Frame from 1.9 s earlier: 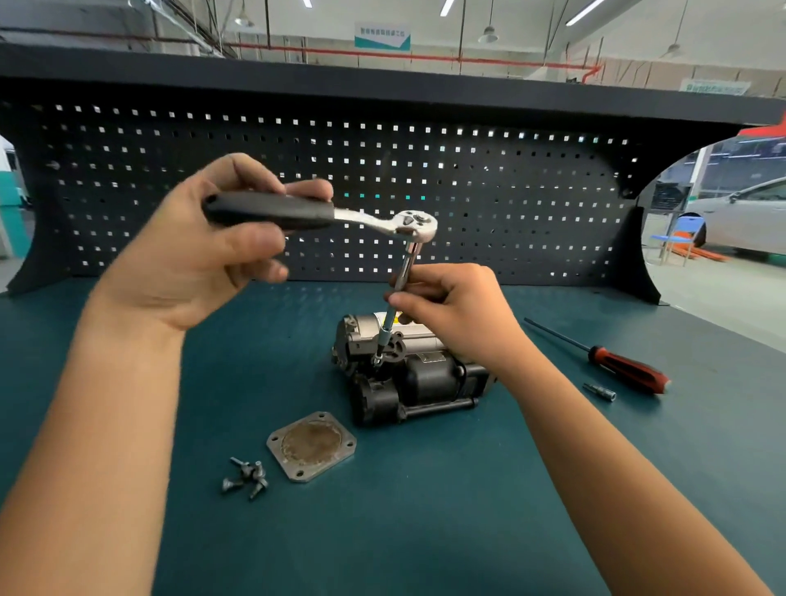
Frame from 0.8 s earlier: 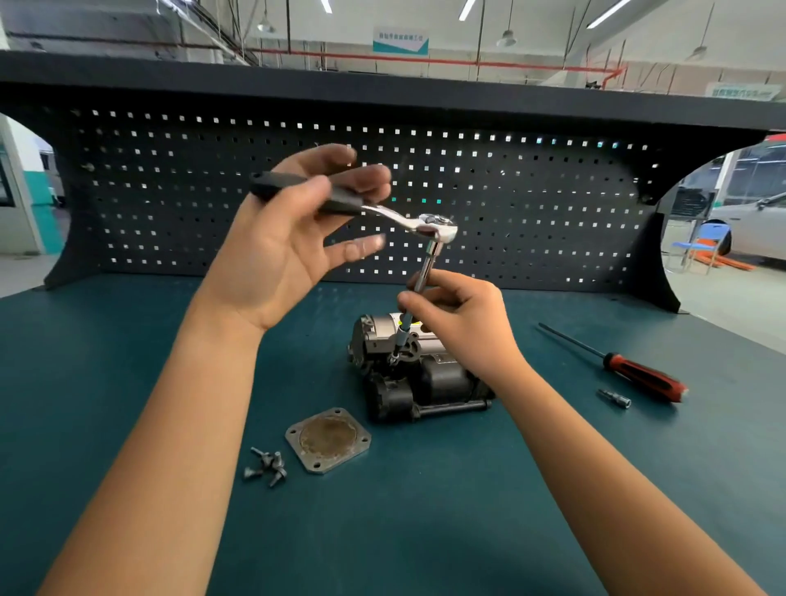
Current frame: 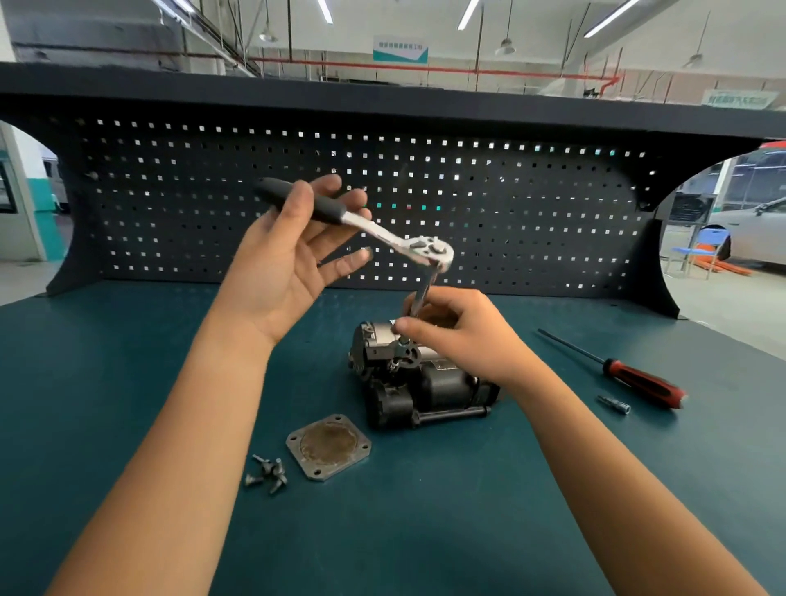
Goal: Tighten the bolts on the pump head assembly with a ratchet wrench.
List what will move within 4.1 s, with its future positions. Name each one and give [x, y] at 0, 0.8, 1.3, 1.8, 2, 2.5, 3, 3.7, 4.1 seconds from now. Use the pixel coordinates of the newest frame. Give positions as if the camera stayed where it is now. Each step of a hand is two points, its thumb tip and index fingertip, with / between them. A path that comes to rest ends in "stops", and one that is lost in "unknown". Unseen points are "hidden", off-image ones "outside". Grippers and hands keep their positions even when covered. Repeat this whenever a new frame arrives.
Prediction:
ratchet wrench with black handle and extension bar: [365, 225] [366, 227] [360, 219] [331, 190] [287, 171] [278, 175] [285, 181] [385, 218] [388, 221]
small silver bolt: [259, 461] [259, 461] [327, 403] [391, 348] [416, 327] [417, 337] stops
left hand: [307, 175]/[345, 178] [350, 226]/[373, 217] [339, 196]/[360, 209] [311, 166]/[330, 172] [258, 147]/[274, 156] [248, 151]/[266, 163] [259, 156]/[277, 169] [368, 202]/[390, 210] [373, 205]/[398, 213]
right hand: [393, 321]/[397, 322] [357, 309]/[379, 310] [254, 449]/[272, 448] [286, 454]/[284, 448] [423, 335]/[420, 327] [417, 331]/[419, 332] [408, 334]/[412, 335] [421, 305]/[409, 287] [422, 305]/[412, 287]

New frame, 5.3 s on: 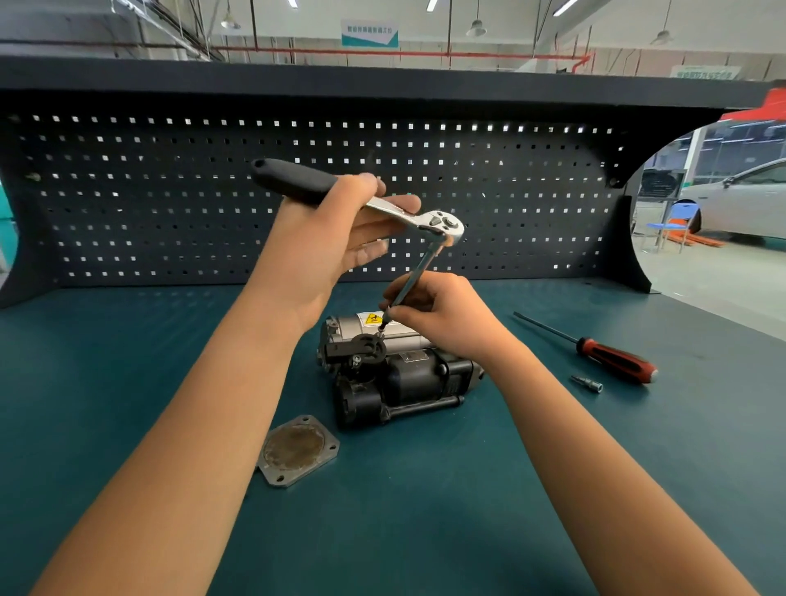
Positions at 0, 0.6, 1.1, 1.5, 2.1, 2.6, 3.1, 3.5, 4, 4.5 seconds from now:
ratchet wrench with black handle and extension bar: [383, 206] [406, 225] [353, 201] [333, 194] [395, 214] [316, 194] [380, 216] [329, 193] [362, 215] [347, 191]
left hand: [371, 180]/[384, 192] [439, 208]/[453, 212] [351, 171]/[357, 179] [312, 157]/[331, 175] [408, 239]/[414, 213] [238, 167]/[265, 170] [391, 255]/[408, 198] [245, 162]/[254, 144] [351, 264]/[361, 174] [299, 183]/[302, 148]
right hand: [389, 310]/[383, 297] [377, 298]/[404, 307] [389, 276]/[385, 267] [382, 275]/[375, 246] [384, 266]/[400, 293] [378, 285]/[379, 300] [383, 278]/[391, 300] [385, 288]/[373, 286] [378, 281]/[392, 301] [386, 281]/[384, 287]

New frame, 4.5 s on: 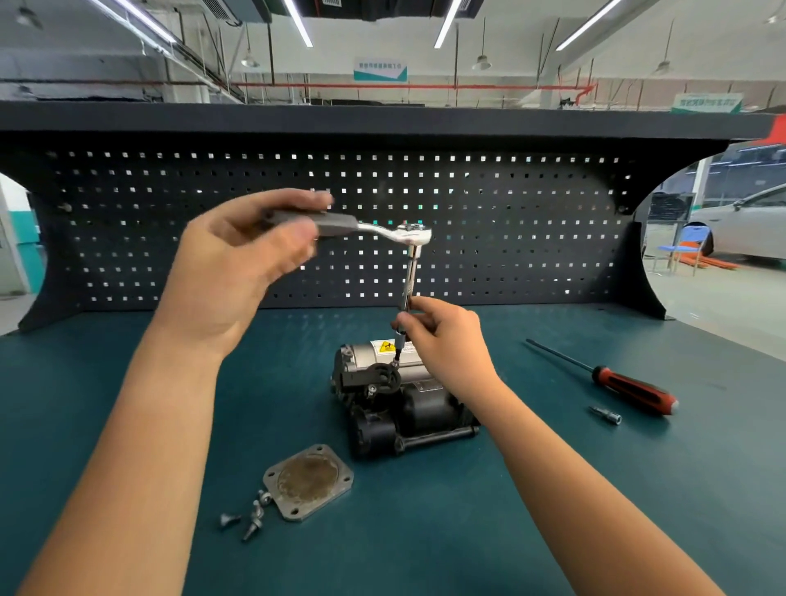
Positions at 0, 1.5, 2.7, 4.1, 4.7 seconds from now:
ratchet wrench with black handle and extension bar: [366, 227] [351, 227] [404, 237] [453, 343] [343, 233]
left hand: [323, 224]/[328, 193] [277, 210]/[290, 196] [368, 219]/[362, 206] [492, 324]/[472, 308] [312, 195]/[344, 222]
right hand: [401, 311]/[399, 317] [394, 337]/[387, 331] [400, 342]/[398, 336] [440, 379]/[430, 367] [389, 374]/[378, 341]

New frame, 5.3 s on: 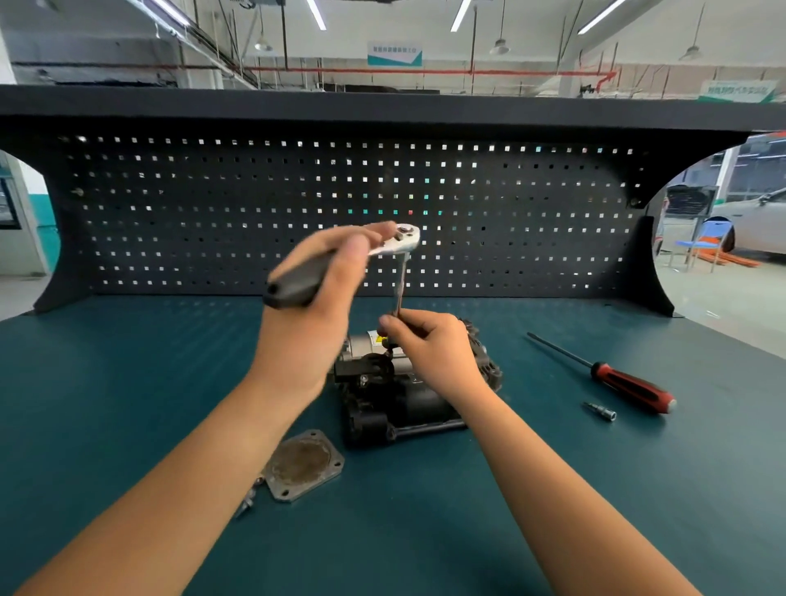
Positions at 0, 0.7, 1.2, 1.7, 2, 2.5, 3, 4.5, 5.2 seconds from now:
ratchet wrench with black handle and extension bar: [372, 248] [382, 220] [359, 231] [397, 227] [385, 251] [382, 218] [369, 239] [385, 223] [386, 238]
left hand: [367, 236]/[395, 245] [367, 161]/[373, 186] [332, 181]/[362, 189] [384, 174]/[392, 192] [386, 233]/[399, 249] [366, 176]/[378, 184] [350, 200]/[363, 215] [375, 164]/[389, 181] [356, 168]/[394, 179]
right hand: [381, 315]/[379, 335] [412, 288]/[399, 307] [403, 312]/[392, 297] [413, 285]/[411, 298] [389, 290]/[387, 287] [401, 301]/[396, 307] [393, 309]/[384, 294] [397, 316]/[393, 309] [395, 323]/[394, 318]

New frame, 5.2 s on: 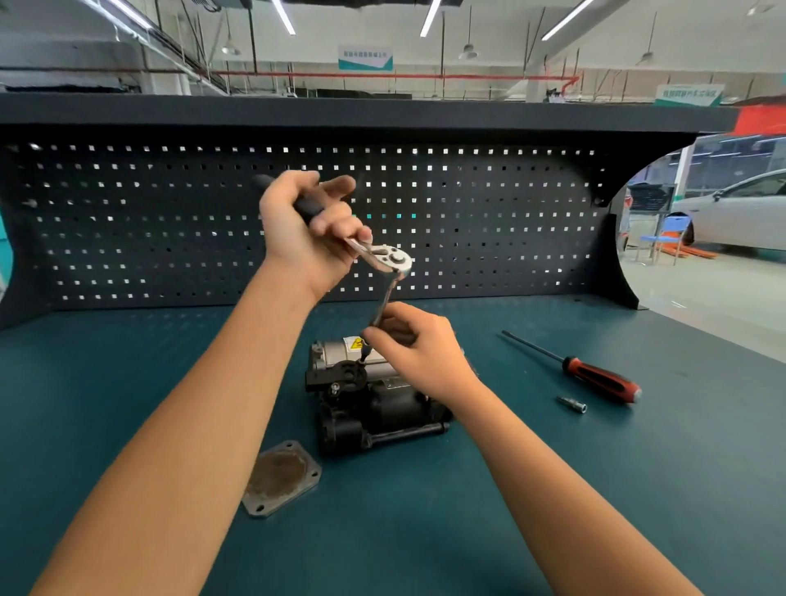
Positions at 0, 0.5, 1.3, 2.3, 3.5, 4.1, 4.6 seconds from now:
ratchet wrench with black handle and extension bar: [354, 243] [407, 322] [371, 229] [332, 230] [337, 228] [309, 255] [310, 250]
left hand: [320, 174]/[358, 185] [450, 305]/[448, 313] [352, 162]/[395, 186] [323, 191]/[353, 203] [317, 185]/[339, 198] [249, 216]/[263, 238] [255, 206]/[264, 236]
right hand: [368, 328]/[366, 323] [395, 327]/[395, 339] [367, 332]/[367, 330] [360, 329]/[355, 322] [360, 330]/[354, 326] [339, 339]/[346, 342] [311, 392]/[328, 340]

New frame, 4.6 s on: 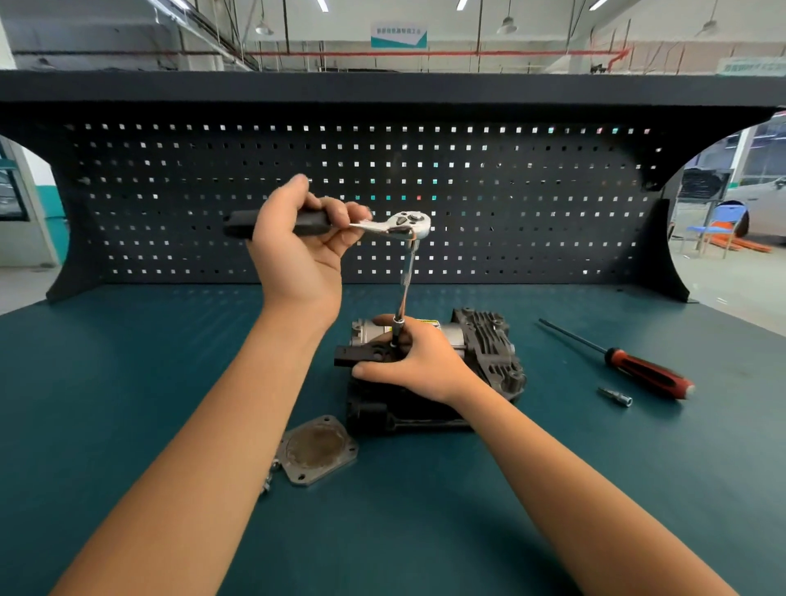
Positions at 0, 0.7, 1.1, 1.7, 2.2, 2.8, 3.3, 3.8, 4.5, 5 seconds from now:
ratchet wrench with black handle and extension bar: [359, 225] [361, 211] [301, 234] [303, 220] [307, 224] [320, 225] [282, 245] [300, 266] [322, 231] [269, 245]
left hand: [306, 179]/[315, 209] [325, 153]/[335, 177] [160, 101]/[239, 161] [179, 141]/[228, 188] [186, 145]/[234, 191] [254, 163]/[261, 204] [209, 172]/[219, 204] [208, 169]/[239, 217] [297, 163]/[303, 222] [218, 181]/[222, 197]
right hand: [351, 369]/[367, 319] [363, 332]/[364, 312] [346, 322]/[352, 320] [351, 309]/[354, 310] [352, 311]/[356, 321] [359, 310]/[362, 317] [345, 334]/[342, 328] [330, 347]/[327, 330] [361, 282]/[369, 297] [317, 315]/[334, 322]

